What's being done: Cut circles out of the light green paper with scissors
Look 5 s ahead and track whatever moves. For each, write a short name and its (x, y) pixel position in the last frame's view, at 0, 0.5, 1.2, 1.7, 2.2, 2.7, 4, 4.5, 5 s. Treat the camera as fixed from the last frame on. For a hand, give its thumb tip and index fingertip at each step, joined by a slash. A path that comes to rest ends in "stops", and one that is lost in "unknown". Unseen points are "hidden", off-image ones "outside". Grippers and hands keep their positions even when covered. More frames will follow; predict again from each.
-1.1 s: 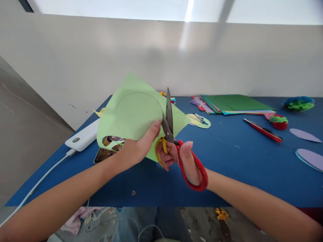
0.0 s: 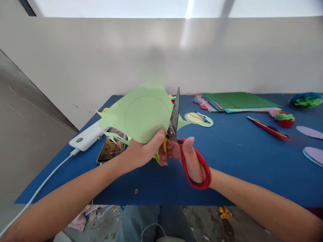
light green paper with a drawn circle: (146, 117) (144, 115) (146, 120) (140, 109) (148, 109) (144, 115) (142, 119) (133, 110) (135, 110)
left hand: (166, 128)/(161, 149) (169, 129)/(161, 150) (170, 132)/(167, 151) (158, 113)/(157, 132) (162, 124)/(152, 141) (162, 126)/(151, 142) (163, 129)/(151, 146) (155, 113)/(155, 135) (151, 115)/(148, 134)
right hand: (193, 136)/(159, 159) (191, 138)/(161, 160) (187, 136)/(164, 154) (187, 135)/(165, 155) (188, 145)/(157, 148) (181, 129)/(168, 156) (176, 133)/(170, 156) (173, 136)/(169, 157) (174, 154)/(156, 157)

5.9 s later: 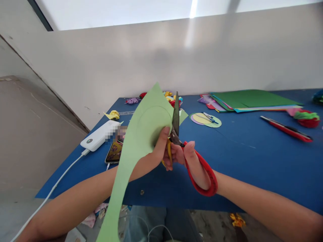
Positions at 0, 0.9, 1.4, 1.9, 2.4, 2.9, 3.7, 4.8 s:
light green paper with a drawn circle: (151, 124) hidden hidden hidden (147, 110) (147, 108) (147, 118) (149, 118)
right hand: (193, 140)/(164, 162) (190, 138)/(168, 157) (191, 137)/(167, 155) (184, 140)/(170, 153) (179, 146)/(166, 156) (176, 155)/(162, 149) (191, 138)/(162, 155) (193, 140)/(165, 153)

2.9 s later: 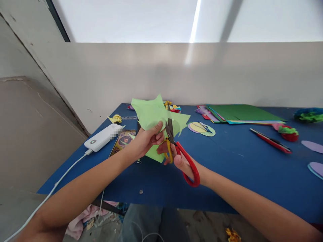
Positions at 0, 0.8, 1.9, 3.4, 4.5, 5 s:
light green paper with a drawn circle: (151, 114) (151, 122) (153, 123) (151, 118) (149, 113) (154, 118)
left hand: (165, 120)/(158, 135) (169, 128)/(163, 148) (167, 132)/(162, 149) (165, 132)/(152, 147) (160, 125)/(153, 137) (167, 129)/(159, 141)
right hand: (175, 154)/(161, 151) (188, 141)/(161, 156) (189, 143)/(165, 155) (180, 145)/(169, 156) (183, 150)/(165, 158) (187, 142)/(160, 152)

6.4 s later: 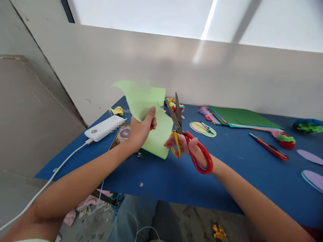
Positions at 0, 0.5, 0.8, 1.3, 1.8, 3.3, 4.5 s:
light green paper with a drawn circle: (142, 101) (153, 107) (160, 112) (160, 113) (161, 115) (162, 113) (158, 109)
left hand: (157, 107)/(153, 120) (167, 114)/(159, 131) (174, 122)/(164, 140) (175, 122)/(166, 141) (174, 123)/(165, 143) (175, 127)/(162, 142) (165, 122)/(153, 132)
right hand: (193, 137)/(168, 145) (188, 138)/(169, 147) (198, 136)/(168, 147) (202, 135)/(167, 148) (197, 134)/(170, 147) (196, 135)/(173, 146) (189, 135)/(176, 147)

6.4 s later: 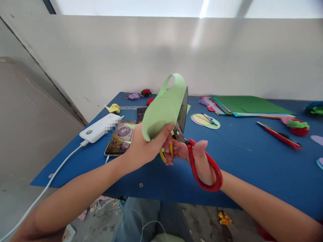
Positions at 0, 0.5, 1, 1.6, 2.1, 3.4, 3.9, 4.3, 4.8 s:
light green paper with a drawn circle: (161, 116) (162, 116) (162, 116) (162, 116) (161, 114) (154, 110) (156, 113) (156, 117) (158, 116)
left hand: (174, 124)/(170, 144) (174, 125)/(170, 144) (175, 125)/(170, 143) (174, 126)/(169, 144) (176, 128)/(168, 146) (169, 118)/(161, 132) (171, 121)/(162, 137) (173, 124)/(164, 144) (172, 124)/(165, 142)
right hand: (167, 146)/(157, 146) (205, 136)/(167, 151) (200, 133)/(170, 150) (204, 134)/(170, 152) (202, 132)/(168, 149) (196, 132)/(171, 152) (195, 137)/(156, 145) (195, 130)/(161, 150) (196, 131)/(164, 150)

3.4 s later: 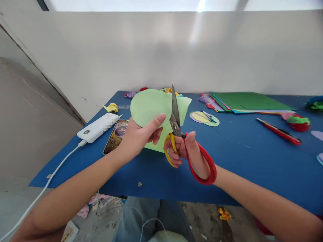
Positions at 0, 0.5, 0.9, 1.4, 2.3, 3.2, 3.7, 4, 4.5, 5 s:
light green paper with a drawn circle: (150, 108) (153, 111) (153, 115) (155, 114) (155, 113) (155, 113) (153, 112) (152, 111) (150, 110) (151, 112)
left hand: (166, 116)/(159, 131) (168, 119)/(160, 135) (170, 122)/(162, 142) (170, 122)/(162, 140) (169, 122)/(158, 142) (168, 124)/(156, 143) (167, 125)/(154, 143) (166, 125)/(153, 142) (163, 115)/(159, 125) (165, 119)/(158, 135)
right hand: (193, 129)/(169, 150) (192, 134)/(154, 143) (192, 128)/(159, 148) (193, 128)/(162, 148) (191, 126)/(165, 147) (186, 127)/(167, 148) (188, 128)/(165, 149) (188, 128)/(166, 150) (192, 131)/(162, 150) (192, 133)/(158, 146)

